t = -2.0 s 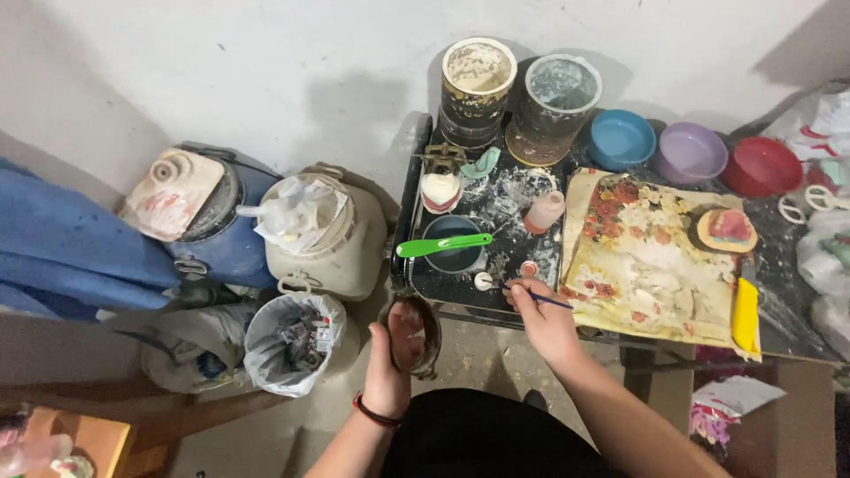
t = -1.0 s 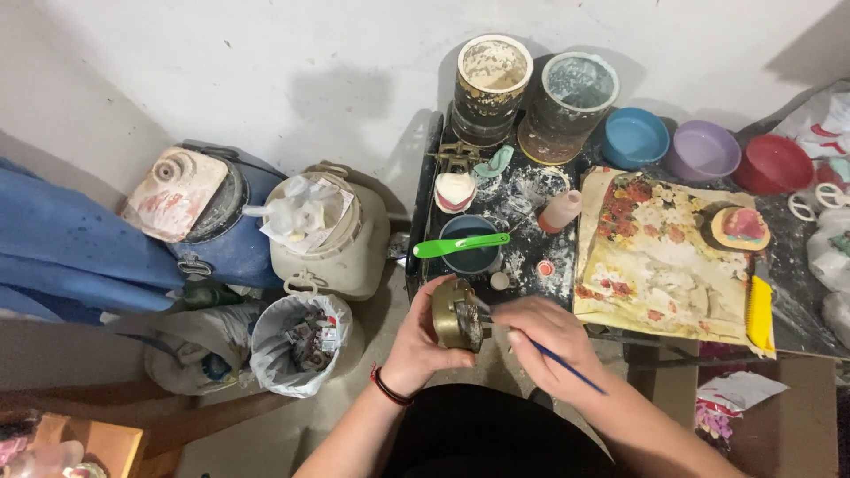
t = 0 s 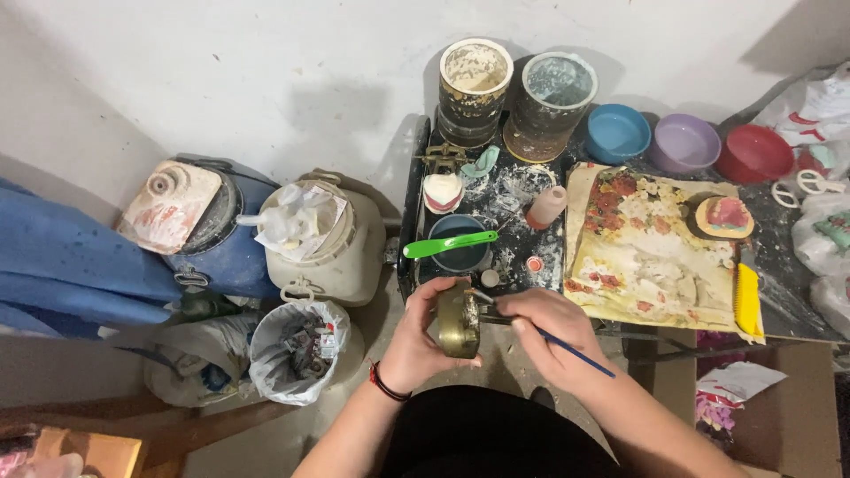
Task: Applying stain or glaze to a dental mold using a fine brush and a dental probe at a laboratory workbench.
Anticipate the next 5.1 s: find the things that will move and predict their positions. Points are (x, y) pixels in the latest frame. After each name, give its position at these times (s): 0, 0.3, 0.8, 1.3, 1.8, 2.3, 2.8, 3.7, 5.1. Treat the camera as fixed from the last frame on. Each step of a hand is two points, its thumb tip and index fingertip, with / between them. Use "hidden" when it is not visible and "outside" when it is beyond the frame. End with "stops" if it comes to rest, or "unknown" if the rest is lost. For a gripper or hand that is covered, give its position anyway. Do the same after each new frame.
brass flask ring: (458, 321) (456, 320) (479, 323) (455, 315) (461, 313) (468, 316) (465, 315) (461, 317) (488, 322)
fine blue brush: (547, 336) (553, 347) (522, 329) (555, 288) (530, 285) (542, 332) (544, 338) (538, 362) (526, 335)
left hand: (480, 368)/(453, 283) (483, 360)/(448, 284) (459, 334)/(457, 280) (451, 343)/(451, 287) (456, 340)/(460, 289) (461, 341)/(468, 292) (458, 343)/(464, 289) (470, 363)/(451, 281) (473, 352)/(448, 270)
right hand: (518, 320)/(499, 311) (521, 326)/(503, 335) (487, 354)/(494, 304) (534, 276)/(519, 265) (511, 277)/(507, 283) (510, 315)/(501, 329) (512, 325)/(504, 342) (506, 343)/(506, 351) (483, 366)/(503, 311)

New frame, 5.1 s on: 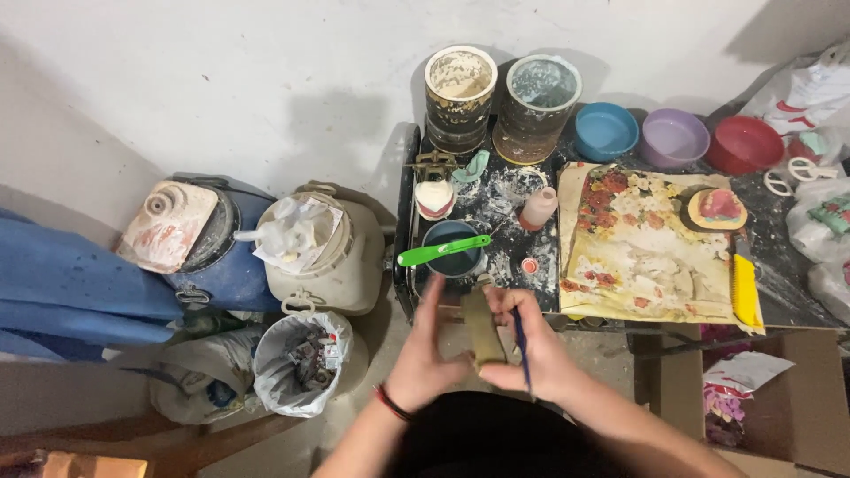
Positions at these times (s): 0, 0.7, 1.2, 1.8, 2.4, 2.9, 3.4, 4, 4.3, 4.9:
brass flask ring: (482, 328) (452, 325) (459, 325) (457, 330) (454, 326) (461, 327) (473, 329) (646, 272) (738, 211) (755, 208)
fine blue brush: (521, 340) (523, 287) (528, 328) (521, 348) (544, 338) (547, 356) (583, 359) (788, 406) outside outside
left hand: (469, 359)/(440, 277) (443, 338)/(450, 303) (442, 328)/(459, 307) (439, 325)/(458, 314) (443, 332)/(453, 309) (462, 366)/(453, 292) (484, 369)/(467, 302) (680, 304)/(684, 241) (775, 237)/(785, 187) (810, 228)/(809, 175)
right hand: (478, 372)/(496, 316) (506, 282)/(501, 285) (493, 317)/(480, 316) (486, 340)/(494, 354) (511, 320)/(494, 321) (506, 337)/(491, 338) (552, 340)/(532, 337) (772, 387)/(748, 371) outside/(849, 363) outside

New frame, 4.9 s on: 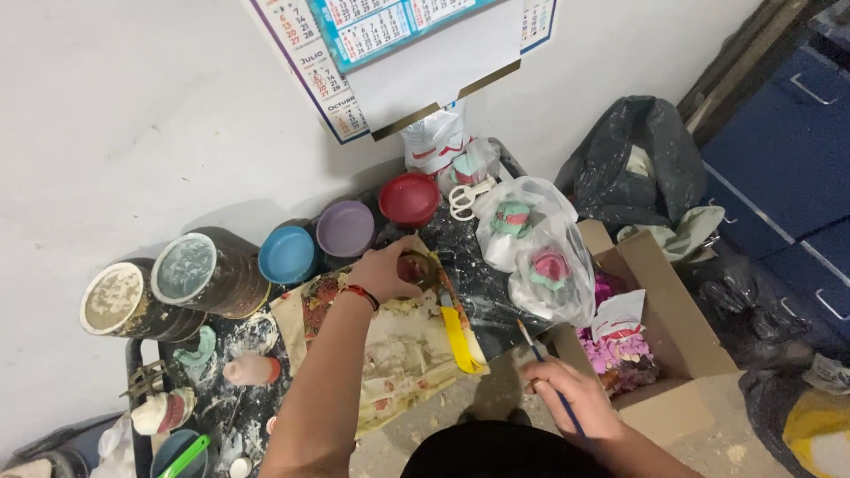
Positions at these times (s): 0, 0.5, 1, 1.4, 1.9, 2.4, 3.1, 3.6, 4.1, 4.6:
brass flask ring: (417, 270) (415, 270) (450, 241) (463, 232) stops
fine blue brush: (555, 386) (476, 379) (460, 364) (479, 370) (529, 386) (633, 448) outside outside outside hidden
flask base with pink wax denture: (416, 272) (415, 271) (449, 241) (463, 232) stops
left hand: (423, 296)/(416, 238) (418, 300)/(406, 255) (450, 271)/(444, 220) (466, 260)/(458, 215) (461, 287)/(462, 260) (640, 364)/(714, 389) outside (755, 323)/(740, 324) (823, 267)/(792, 247) (809, 260)/(803, 235)
right hand: (537, 383)/(524, 377) (453, 374)/(456, 362) (464, 372)/(453, 361) (481, 374)/(470, 369) (537, 362)/(519, 376) outside/(596, 401) outside outside outside outside

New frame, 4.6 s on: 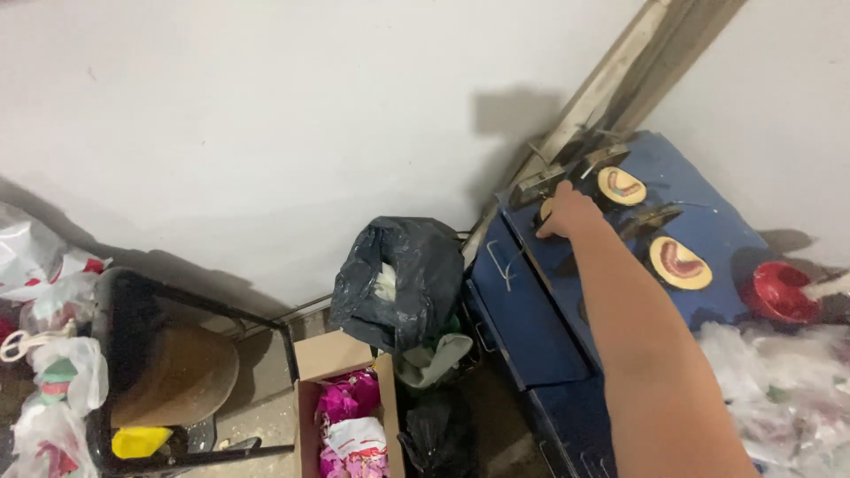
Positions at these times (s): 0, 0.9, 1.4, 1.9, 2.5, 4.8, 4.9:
flask base with pink and teal denture: (551, 210) (369, 456) (364, 471) outside outside outside outside
brass flask ring: (555, 230) (555, 230) (555, 222) (551, 220) hidden outside outside
left hand: (397, 468)/(390, 441) (305, 452)/(370, 419) unknown
right hand: (535, 236)/(563, 204) (503, 250)/(496, 250) (556, 208)/(562, 208) (554, 208)/(559, 203) (541, 247)/(546, 243) outside outside

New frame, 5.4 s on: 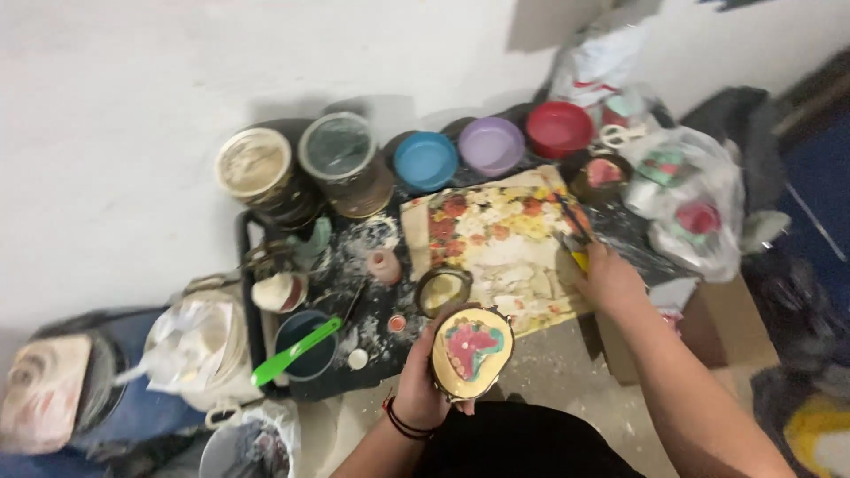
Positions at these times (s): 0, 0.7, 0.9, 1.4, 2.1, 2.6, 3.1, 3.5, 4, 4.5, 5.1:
flask base with pink and teal denture: (471, 351) (785, 358) outside outside outside outside outside outside outside outside outside
yellow utility knife: (579, 258) (821, 393) outside outside outside outside outside outside outside outside outside
left hand: (433, 323)/(484, 309) (742, 308)/(786, 311) outside outside outside outside outside outside outside outside outside
right hand: (577, 273)/(593, 252) (842, 369)/(795, 387) outside outside outside outside outside outside outside outside outside

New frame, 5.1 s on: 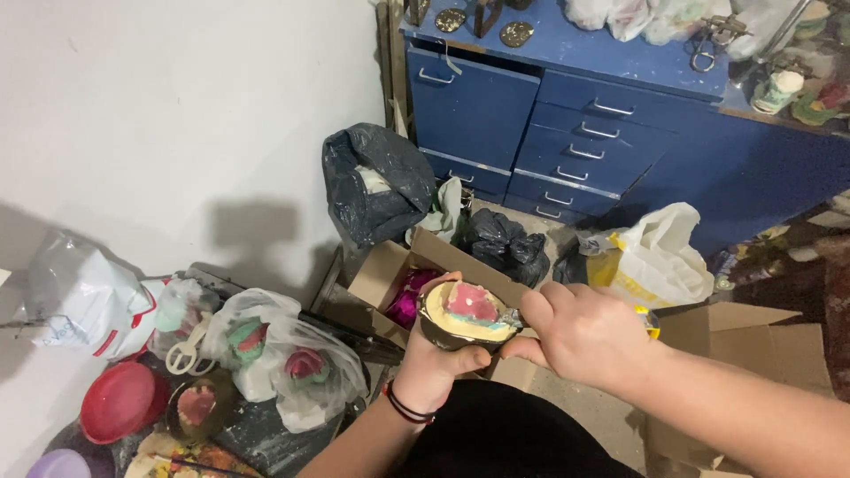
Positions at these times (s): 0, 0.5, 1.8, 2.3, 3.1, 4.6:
flask base with pink and teal denture: (467, 312) (473, 315) (484, 318) (478, 312) (495, 322) (488, 333)
yellow utility knife: (584, 321) (546, 287) (556, 331) (568, 331) (554, 341) (579, 336)
left hand: (483, 357)/(458, 280) (503, 356)/(452, 271) (509, 365)/(469, 277) (501, 354)/(469, 280) (447, 298)/(490, 254) (456, 298)/(507, 319)
right hand: (502, 353)/(546, 315) (508, 336)/(538, 297) (483, 372)/(526, 322) (486, 352)/(523, 315) (527, 312)/(521, 322) (497, 366)/(539, 328)

